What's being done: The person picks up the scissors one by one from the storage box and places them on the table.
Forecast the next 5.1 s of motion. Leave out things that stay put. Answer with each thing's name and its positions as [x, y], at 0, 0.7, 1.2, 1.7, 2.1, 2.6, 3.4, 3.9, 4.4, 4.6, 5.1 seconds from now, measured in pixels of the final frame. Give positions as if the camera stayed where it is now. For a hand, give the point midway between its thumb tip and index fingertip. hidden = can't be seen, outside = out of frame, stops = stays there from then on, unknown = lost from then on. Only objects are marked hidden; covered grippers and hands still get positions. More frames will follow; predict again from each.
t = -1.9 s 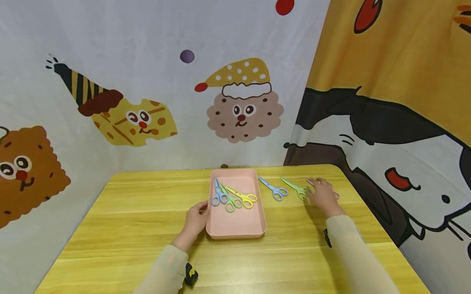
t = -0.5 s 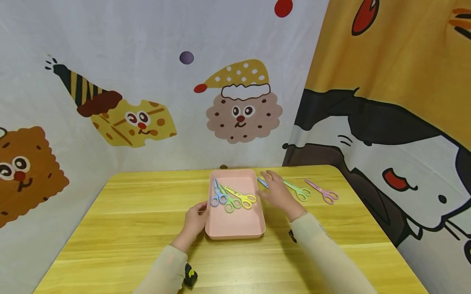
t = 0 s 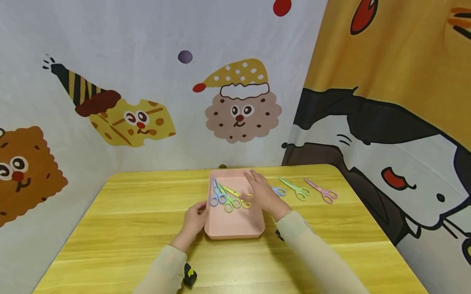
right hand: [243, 185] [222, 191] [213, 193] [213, 196] [213, 198] [214, 199] [216, 201] [219, 201] [219, 202] [220, 202] [223, 201]

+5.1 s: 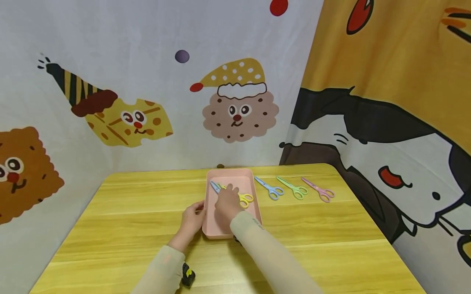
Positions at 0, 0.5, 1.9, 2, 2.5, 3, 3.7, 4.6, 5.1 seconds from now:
blue scissors: [216, 189] [218, 188] [229, 186] [230, 186] [234, 188] [238, 188] [244, 186] [254, 186] [260, 187]
right hand: [221, 201] [222, 199] [234, 196] [234, 196] [237, 199] [243, 196] [248, 193] [257, 192] [264, 193]

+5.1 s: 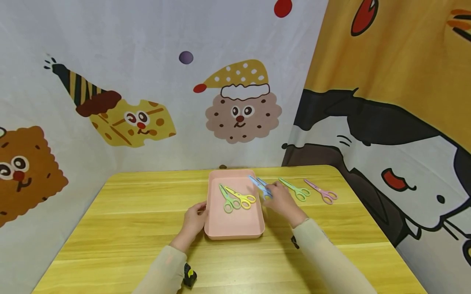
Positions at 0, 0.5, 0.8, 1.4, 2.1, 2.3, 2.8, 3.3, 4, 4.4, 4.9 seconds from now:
blue scissors: [263, 188] [269, 191] [273, 193] [275, 199] [275, 204] [274, 206] stops
right hand: [266, 194] [273, 197] [275, 199] [278, 204] [278, 210] [279, 212] stops

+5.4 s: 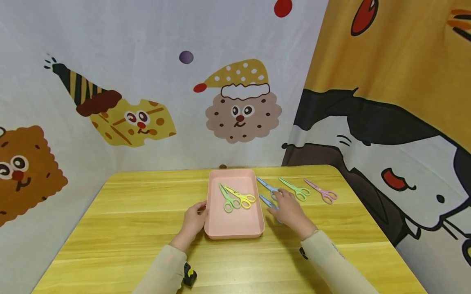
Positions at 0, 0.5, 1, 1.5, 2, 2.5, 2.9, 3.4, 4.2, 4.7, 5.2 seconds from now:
right hand: [272, 200] [258, 193] unknown

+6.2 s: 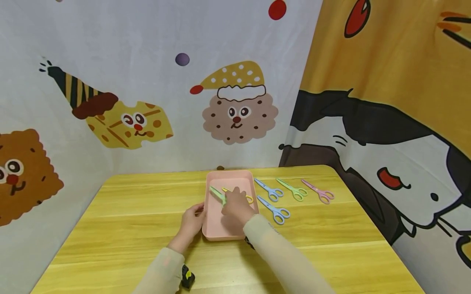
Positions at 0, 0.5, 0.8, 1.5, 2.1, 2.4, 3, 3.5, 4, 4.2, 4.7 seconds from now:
green scissors: [220, 196] [224, 193] [229, 191] [239, 189] [248, 188] [252, 188] [262, 187] [268, 188] [278, 190] [281, 191] [290, 194]
right hand: [226, 208] [230, 201] [234, 199] [243, 197] [252, 195] [255, 194] [266, 194] [273, 195] [282, 197] [286, 198] [295, 202]

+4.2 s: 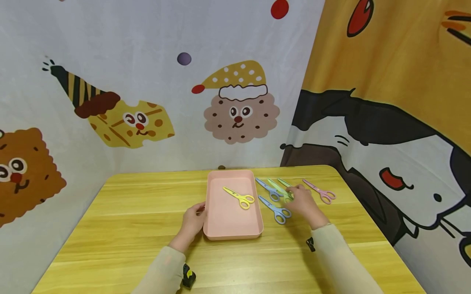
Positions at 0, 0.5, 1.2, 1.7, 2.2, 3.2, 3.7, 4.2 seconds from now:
green scissors: [282, 191] [291, 194] [298, 198] [301, 201] [302, 205] stops
right hand: [287, 198] [296, 202] [303, 205] [307, 208] [309, 212] [310, 216] stops

